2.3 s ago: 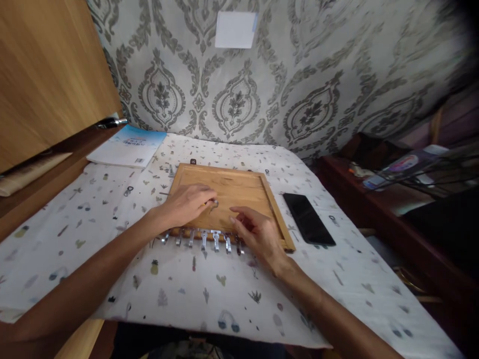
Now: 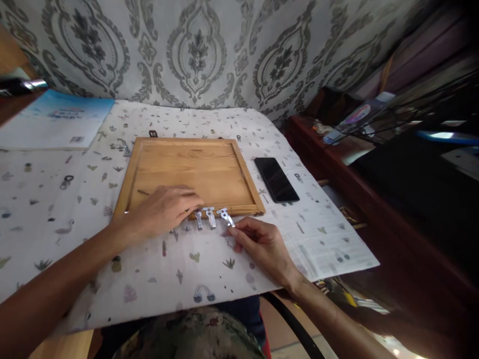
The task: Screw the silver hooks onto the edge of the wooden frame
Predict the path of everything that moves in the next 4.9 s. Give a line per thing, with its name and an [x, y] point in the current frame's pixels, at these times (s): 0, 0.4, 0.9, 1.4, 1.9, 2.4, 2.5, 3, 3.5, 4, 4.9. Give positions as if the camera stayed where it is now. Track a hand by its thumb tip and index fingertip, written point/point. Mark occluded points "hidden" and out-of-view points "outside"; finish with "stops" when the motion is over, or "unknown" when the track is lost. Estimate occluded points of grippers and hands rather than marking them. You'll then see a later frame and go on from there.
yellow and black screwdriver: [146, 193] [159, 194] [159, 193] [159, 193] [162, 190] [162, 189] [161, 189] [161, 190] [157, 187] [183, 186] [167, 185]
left hand: [194, 205]/[199, 210] [203, 205]/[209, 213] [199, 206]/[209, 211] [198, 205]/[217, 213] [201, 206]/[213, 217] [203, 215]/[209, 219] [203, 214]/[209, 219] [203, 212]/[207, 221] [200, 195]/[213, 201] [199, 185]/[200, 191] [195, 204]/[210, 216]
right hand: [228, 229]/[229, 236] [227, 227]/[230, 236] [225, 228]/[228, 235] [224, 227]/[227, 235] [224, 227]/[227, 235] [226, 226]/[226, 232] [232, 222]/[228, 223] [236, 219]/[224, 214] [234, 221]/[223, 219] stops

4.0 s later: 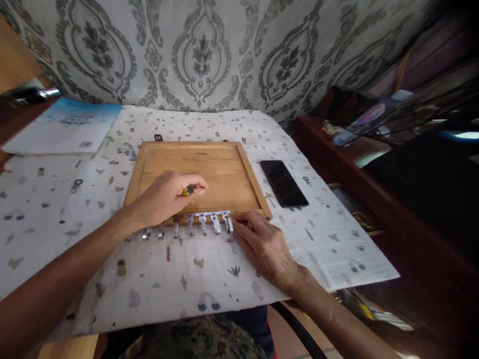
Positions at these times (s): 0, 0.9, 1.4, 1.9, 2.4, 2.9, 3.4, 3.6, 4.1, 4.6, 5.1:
yellow and black screwdriver: [187, 190] [172, 189] [200, 202] [126, 140] [93, 132] [82, 139] [94, 144] [102, 151] [108, 153] [113, 158] [109, 157]
left hand: [204, 190]/[205, 196] [200, 208]/[214, 221] [206, 195]/[218, 194] [159, 122]/[157, 129] [115, 109]/[112, 119] [101, 120]/[101, 130] [106, 147]/[104, 152] [110, 156]/[111, 159] [114, 161]/[116, 161] [116, 163]/[117, 165] [111, 167]/[115, 167]

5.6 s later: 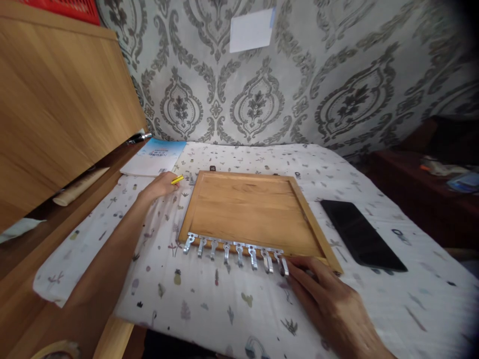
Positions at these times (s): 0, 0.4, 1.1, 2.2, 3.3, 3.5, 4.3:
yellow and black screwdriver: [176, 181] [184, 179] [276, 233] [279, 236] [277, 238] [278, 211] [296, 214]
left hand: [175, 188]/[177, 188] [185, 186]/[183, 187] [282, 248]/[274, 247] [284, 254]/[276, 247] [287, 255]/[270, 245] [291, 221]/[269, 220] [340, 194]/[293, 218]

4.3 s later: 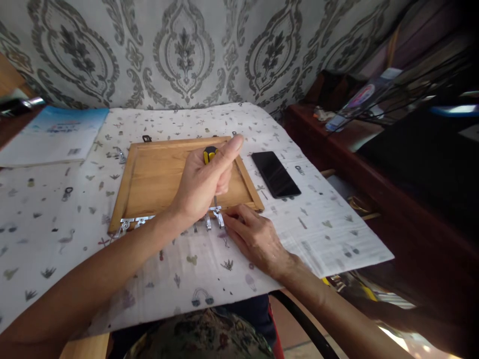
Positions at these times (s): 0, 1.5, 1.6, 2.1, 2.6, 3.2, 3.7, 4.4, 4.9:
yellow and black screwdriver: [212, 168] [229, 180] [231, 180] [229, 176] [226, 177] [216, 200] [216, 200] [236, 172] [215, 180]
left hand: [244, 136]/[211, 173] [274, 175]/[233, 189] [276, 177]/[239, 187] [266, 161]/[235, 183] [265, 178]/[236, 154] [244, 172]/[231, 173] [224, 178]/[223, 182] [242, 181]/[242, 181] [243, 150]/[231, 164]

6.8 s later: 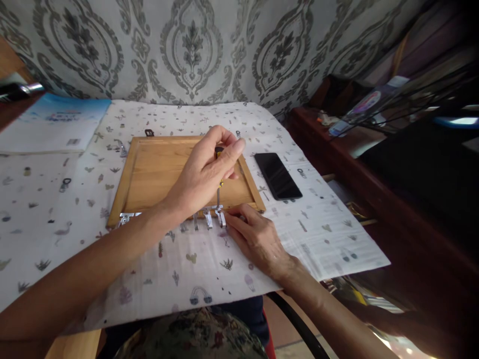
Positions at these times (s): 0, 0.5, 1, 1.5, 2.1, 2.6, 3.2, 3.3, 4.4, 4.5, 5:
yellow and black screwdriver: [219, 175] [229, 184] [234, 164] [244, 173] [242, 171] [240, 167] [230, 182] [230, 182] [235, 162] [236, 162] [241, 165]
left hand: [245, 140]/[234, 153] [285, 155]/[261, 172] [285, 126]/[250, 162] [311, 138]/[265, 175] [316, 149]/[267, 181] [280, 140]/[256, 169] [286, 131]/[260, 163] [284, 131]/[258, 162] [268, 134]/[249, 163] [275, 133]/[252, 165] [281, 141]/[258, 164]

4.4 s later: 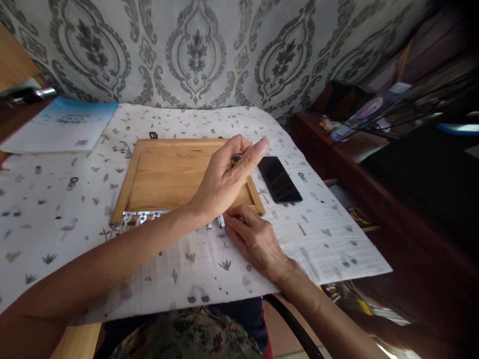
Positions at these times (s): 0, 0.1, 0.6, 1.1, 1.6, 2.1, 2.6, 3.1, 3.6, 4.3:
yellow and black screwdriver: [234, 165] [234, 165] [239, 167] [227, 190] [239, 170] [234, 175] [234, 181] stops
left hand: [265, 138]/[247, 166] [271, 138]/[249, 167] [277, 145]/[255, 166] [286, 136]/[255, 174] [279, 153]/[256, 169] [261, 175]/[265, 173] [238, 187]/[235, 187] [234, 182]/[241, 186] [234, 192]/[235, 188] [235, 188]/[237, 184]

